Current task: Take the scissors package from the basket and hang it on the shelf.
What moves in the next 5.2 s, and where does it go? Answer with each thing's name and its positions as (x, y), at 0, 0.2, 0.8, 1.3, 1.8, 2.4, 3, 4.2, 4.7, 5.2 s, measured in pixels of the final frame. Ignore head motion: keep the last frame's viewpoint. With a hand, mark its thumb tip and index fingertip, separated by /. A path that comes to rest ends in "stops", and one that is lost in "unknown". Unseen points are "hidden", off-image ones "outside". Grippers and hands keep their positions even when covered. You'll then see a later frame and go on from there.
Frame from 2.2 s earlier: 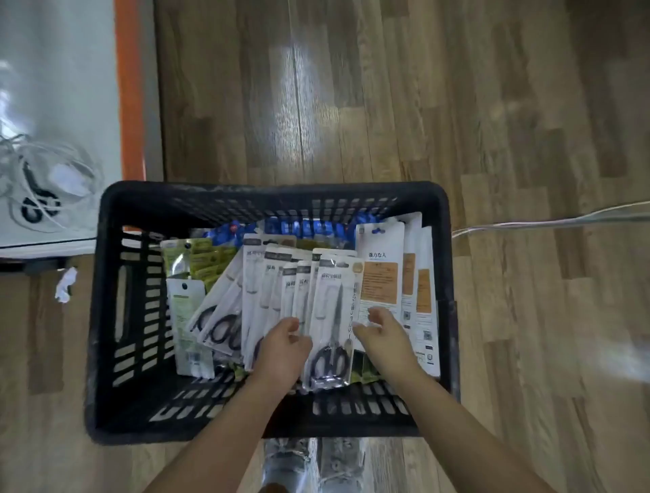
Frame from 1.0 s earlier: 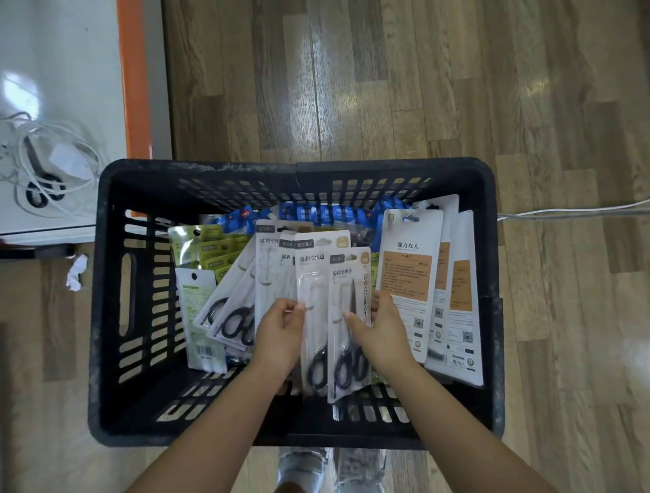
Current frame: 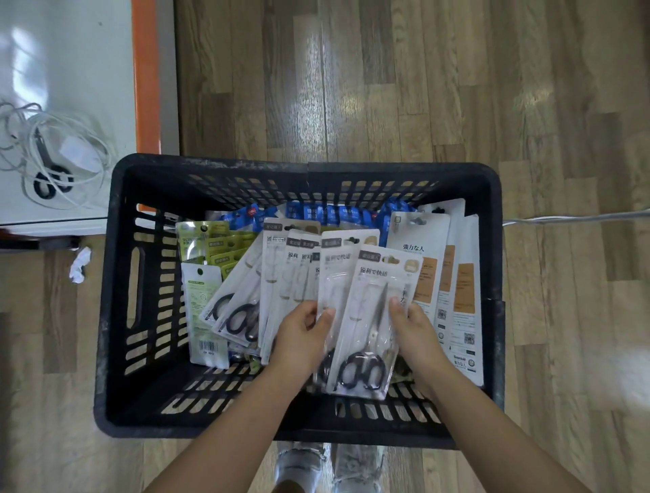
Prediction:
packaged black-handled scissors: (374, 322) (381, 318) (250, 247) hidden hidden hidden hidden hidden hidden hidden
packaged black-handled scissors: (338, 300) (328, 300) (83, 297) hidden hidden hidden hidden hidden hidden hidden
left hand: (331, 305)/(334, 312) (313, 286)/(321, 290) (42, 242)/(73, 255) unknown
right hand: (392, 291)/(391, 293) (400, 286)/(391, 291) (266, 159)/(261, 184) unknown

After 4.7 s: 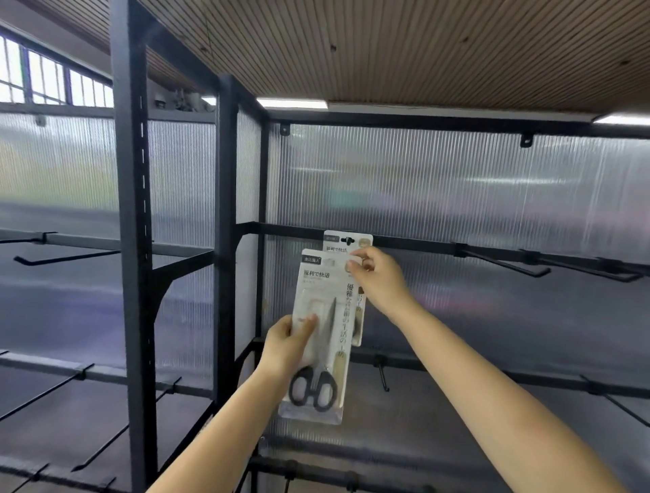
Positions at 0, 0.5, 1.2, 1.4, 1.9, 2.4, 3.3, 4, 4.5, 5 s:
packaged black-handled scissors: (320, 334) (342, 319) (341, 314) (342, 309) (346, 305) (339, 293) (343, 286) stops
left hand: (315, 312)/(312, 329) (325, 327)/(324, 328) (324, 310)/(326, 313) (326, 307)/(325, 311) (327, 320)/(324, 324) (321, 303)/(319, 305) (366, 329)/(358, 333) outside unknown
right hand: (346, 260)/(346, 255) (361, 243)/(361, 229) (370, 245)/(365, 243) (368, 239)/(363, 241) (366, 234)/(364, 238) (371, 250)/(361, 243) (403, 323)/(413, 293) unknown

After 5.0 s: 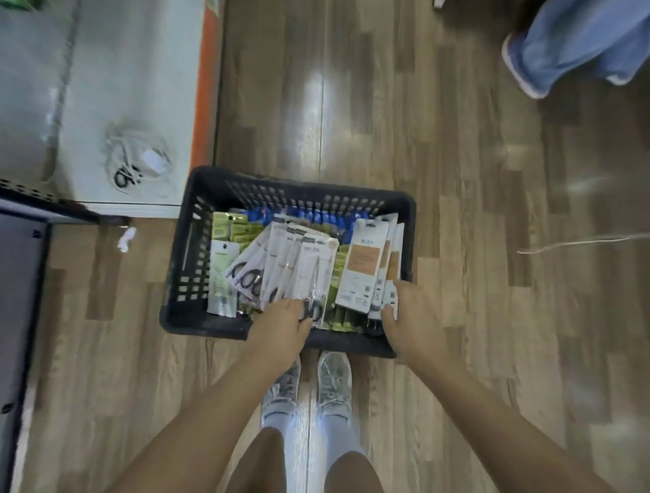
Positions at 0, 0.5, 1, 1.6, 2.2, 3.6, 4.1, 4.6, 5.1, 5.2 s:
packaged black-handled scissors: (312, 282) (312, 282) (317, 277) (353, 275) (273, 259) hidden hidden hidden hidden hidden
packaged black-handled scissors: hidden (298, 265) (298, 265) (316, 279) (221, 267) hidden hidden hidden hidden hidden
left hand: (309, 310)/(300, 311) (293, 280)/(291, 281) (296, 271)/(295, 269) (309, 277)/(304, 280) (206, 258)/(204, 253) unknown
right hand: (388, 301)/(383, 285) (322, 273)/(331, 267) (308, 277)/(328, 272) (359, 270)/(361, 267) (280, 233)/(278, 231) unknown

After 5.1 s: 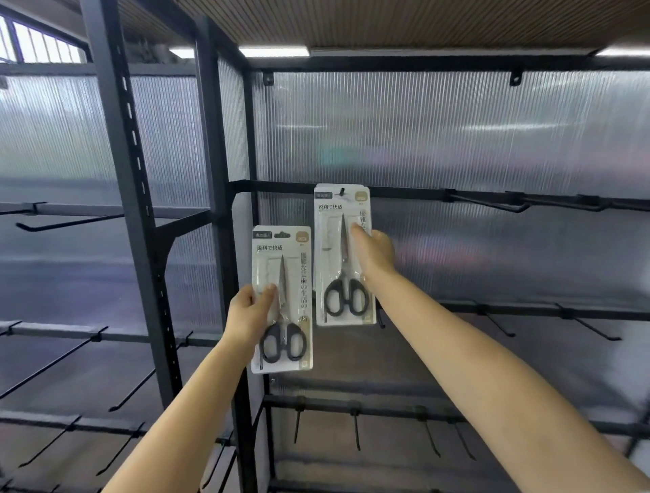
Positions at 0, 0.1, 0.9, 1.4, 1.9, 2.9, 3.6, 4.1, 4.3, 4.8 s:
packaged black-handled scissors: (344, 255) (345, 253) (338, 236) (338, 236) hidden hidden hidden hidden hidden hidden
packaged black-handled scissors: (282, 299) (283, 296) (302, 294) (345, 273) (341, 254) (337, 239) stops
left hand: (272, 282)/(266, 298) (271, 279)/(267, 295) (295, 278)/(290, 294) (328, 286)/(322, 292) (324, 263)/(316, 270) (315, 245)/(309, 243) (549, 343)/(521, 328) outside unknown
right hand: (354, 228)/(346, 239) (354, 226)/(347, 236) (337, 220)/(339, 225) (358, 205)/(367, 204) (358, 189)/(366, 188) (360, 222)/(369, 190) (575, 351)/(592, 306) outside unknown

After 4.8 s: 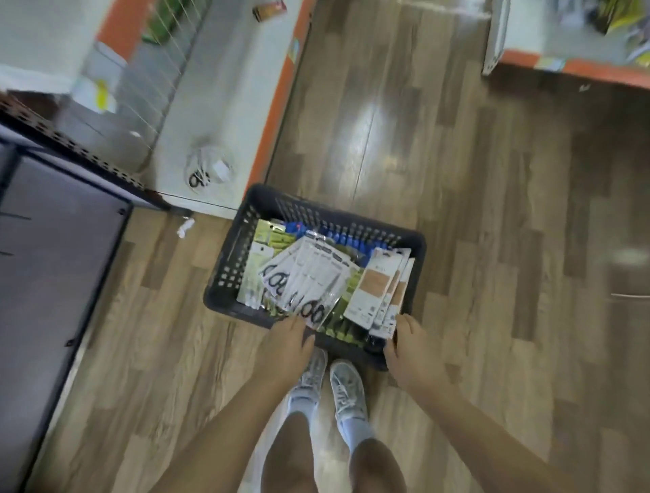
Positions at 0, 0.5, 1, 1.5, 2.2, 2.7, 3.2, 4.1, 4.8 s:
packaged black-handled scissors: (324, 291) (324, 291) (332, 289) (315, 289) (294, 274) outside hidden hidden hidden
packaged black-handled scissors: hidden (319, 282) (319, 282) (300, 282) (260, 267) outside hidden hidden hidden
left hand: (310, 330)/(305, 328) (314, 301)/(310, 301) (317, 277)/(307, 276) (300, 276)/(300, 278) (248, 254)/(250, 257) outside unknown
right hand: (388, 334)/(389, 314) (343, 304)/(348, 298) (328, 285)/(348, 285) (311, 283)/(331, 284) (301, 259)/(308, 259) outside unknown

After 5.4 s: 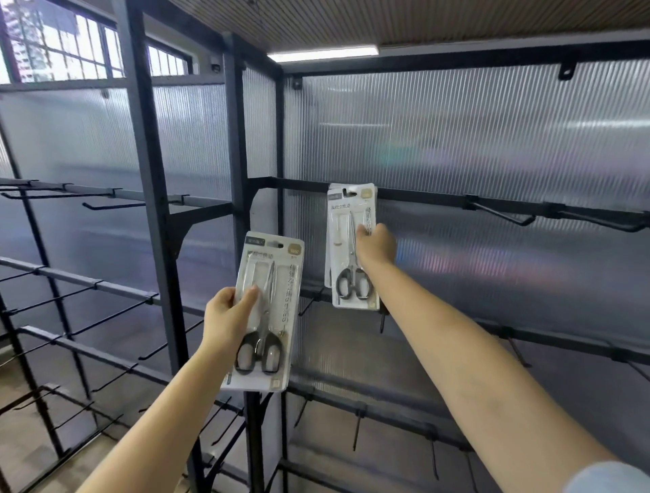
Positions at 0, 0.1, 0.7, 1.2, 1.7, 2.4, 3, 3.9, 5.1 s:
packaged black-handled scissors: (353, 247) (355, 242) (333, 210) (333, 210) hidden hidden hidden hidden hidden
packaged black-handled scissors: (263, 311) (268, 309) (312, 303) (337, 267) (337, 244) (339, 241) (343, 235) hidden hidden
left hand: (255, 284)/(244, 305) (260, 282)/(249, 303) (306, 277)/(297, 294) (324, 291)/(318, 291) (320, 265)/(318, 265) (321, 261)/(317, 260) (358, 259)/(349, 244) unknown
right hand: (365, 225)/(367, 236) (365, 224)/(369, 235) (340, 226)/(345, 225) (358, 201)/(358, 199) (360, 181)/(362, 178) (375, 211)/(366, 201) (379, 235)/(391, 201) unknown

